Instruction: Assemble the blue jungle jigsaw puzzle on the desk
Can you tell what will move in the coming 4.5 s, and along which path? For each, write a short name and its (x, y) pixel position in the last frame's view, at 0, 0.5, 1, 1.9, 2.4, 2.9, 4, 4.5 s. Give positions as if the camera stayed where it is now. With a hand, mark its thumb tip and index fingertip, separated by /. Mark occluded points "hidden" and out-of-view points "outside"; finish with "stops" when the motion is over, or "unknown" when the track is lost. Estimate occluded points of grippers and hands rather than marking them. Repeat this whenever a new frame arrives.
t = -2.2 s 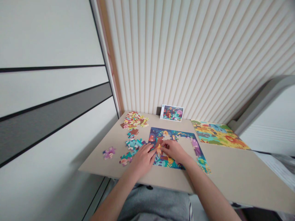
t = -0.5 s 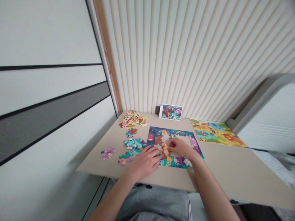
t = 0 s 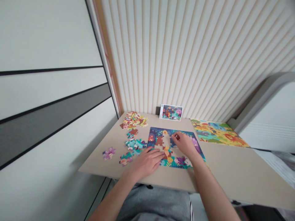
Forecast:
brown puzzle piece: (134, 131) (134, 131) (134, 131) (134, 134) (156, 130) (161, 138) (162, 141) (163, 141)
left hand: (160, 162)/(168, 157) (156, 164)/(161, 162) (134, 135)/(133, 131) (134, 137)/(132, 131) (155, 136)/(153, 125) (160, 145)/(157, 133) (159, 150)/(157, 144) (159, 149)/(158, 146)
right hand: (173, 136)/(173, 139) (172, 137)/(172, 139) (172, 138)/(172, 140) (172, 138)/(172, 141) (171, 135)/(169, 139) (166, 138)/(162, 139) (166, 137)/(163, 136) (166, 137)/(163, 136)

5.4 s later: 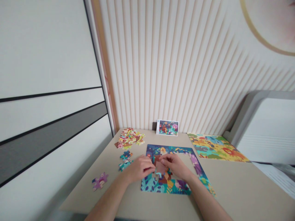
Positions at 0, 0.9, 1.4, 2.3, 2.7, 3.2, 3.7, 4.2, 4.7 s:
brown puzzle piece: (161, 167) (156, 170) (156, 171) (159, 173) (162, 174) stops
navy puzzle piece with orange patch: (126, 155) (126, 155) (126, 155) (126, 155) (126, 155) (126, 155) (127, 155) (128, 154) (137, 151)
left hand: (155, 171)/(156, 172) (153, 174)/(155, 166) (153, 175)/(155, 169) (156, 176)/(159, 167) (153, 176)/(158, 167) (125, 161)/(125, 162) (129, 158)/(127, 154) (130, 158)/(129, 151) (137, 155)/(139, 145)
right hand: (162, 160)/(159, 163) (159, 165)/(157, 166) (158, 167)/(157, 168) (172, 150)/(169, 152) (172, 151)/(170, 155) stops

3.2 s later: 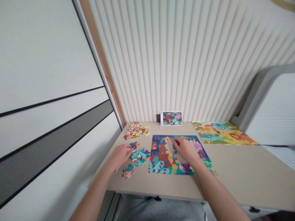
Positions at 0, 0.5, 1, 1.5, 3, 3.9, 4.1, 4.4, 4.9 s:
navy puzzle piece with orange patch: (135, 145) (135, 145) (136, 145) (142, 141) (169, 149) (170, 149) stops
left hand: (133, 150)/(134, 151) (137, 148)/(135, 145) (138, 148)/(137, 142) (143, 144)/(144, 135) (165, 156)/(169, 155) (166, 156)/(171, 155) (166, 156)/(171, 155) (165, 160)/(171, 157) (136, 177)/(140, 169)
right hand: (174, 140)/(173, 144) (174, 140)/(173, 144) (175, 140)/(174, 144) (173, 140)/(172, 144) (173, 149)/(175, 151) (176, 150)/(175, 150) (175, 147)/(174, 148) (178, 140)/(177, 143) (175, 141)/(175, 144)

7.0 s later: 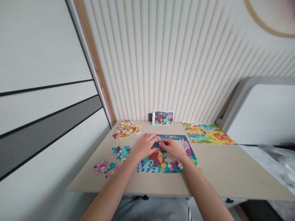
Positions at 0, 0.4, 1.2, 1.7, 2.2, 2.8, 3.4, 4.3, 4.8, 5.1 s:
dark blue puzzle piece: (157, 144) (162, 144) (160, 145) (163, 142) stops
blue and teal puzzle piece: (116, 150) (116, 150) (116, 150) (116, 150) (116, 150) (116, 150) (114, 151) (148, 148) (156, 141) (165, 139)
left hand: (158, 149)/(159, 140) (152, 147)/(154, 144) (156, 150)/(160, 146) (156, 154)/(160, 152) (145, 168)/(150, 165) (117, 153)/(116, 144) (113, 148)/(114, 142) (146, 151)/(145, 147) (153, 161)/(155, 152) (153, 163)/(157, 156)
right hand: (160, 143)/(160, 147) (164, 141)/(162, 142) (162, 143)/(160, 144) (173, 136)/(170, 138) (170, 137)/(169, 139) (170, 138)/(168, 142) (179, 131)/(176, 131) (154, 148)/(153, 152) (161, 140)/(161, 143) (170, 138)/(169, 141)

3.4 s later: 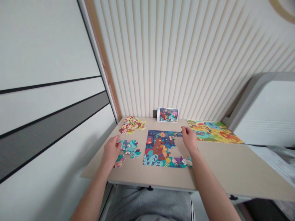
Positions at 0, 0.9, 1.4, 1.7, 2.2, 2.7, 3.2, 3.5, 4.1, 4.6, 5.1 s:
blue and teal puzzle piece: (121, 144) (153, 143) (161, 137) (170, 135) (186, 140) stops
left hand: (120, 142)/(121, 136) (151, 146)/(150, 142) (157, 156)/(159, 147) (158, 157)/(162, 151) stops
right hand: (183, 128)/(181, 128) (158, 143)/(158, 147) (166, 136)/(165, 139) (174, 134)/(173, 138) (190, 136)/(186, 135) (186, 143)/(184, 140) (187, 143)/(183, 142) (186, 143)/(183, 140) (187, 142)/(184, 141) (194, 138)/(189, 136) (188, 143)/(185, 141)

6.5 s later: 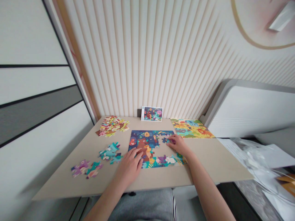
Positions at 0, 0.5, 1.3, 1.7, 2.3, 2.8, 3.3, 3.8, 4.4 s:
blue and teal puzzle piece: (166, 141) (167, 138) (171, 139) (168, 139) (169, 138) (174, 141) (175, 141) (170, 144) (169, 144)
right hand: (167, 143)/(167, 139) (170, 138)/(169, 136) (172, 138)/(171, 133) (171, 140)/(170, 137) (169, 141)/(170, 138) (175, 142)/(176, 139) (179, 141)/(179, 138) (173, 148)/(172, 142) (172, 146)/(171, 145)

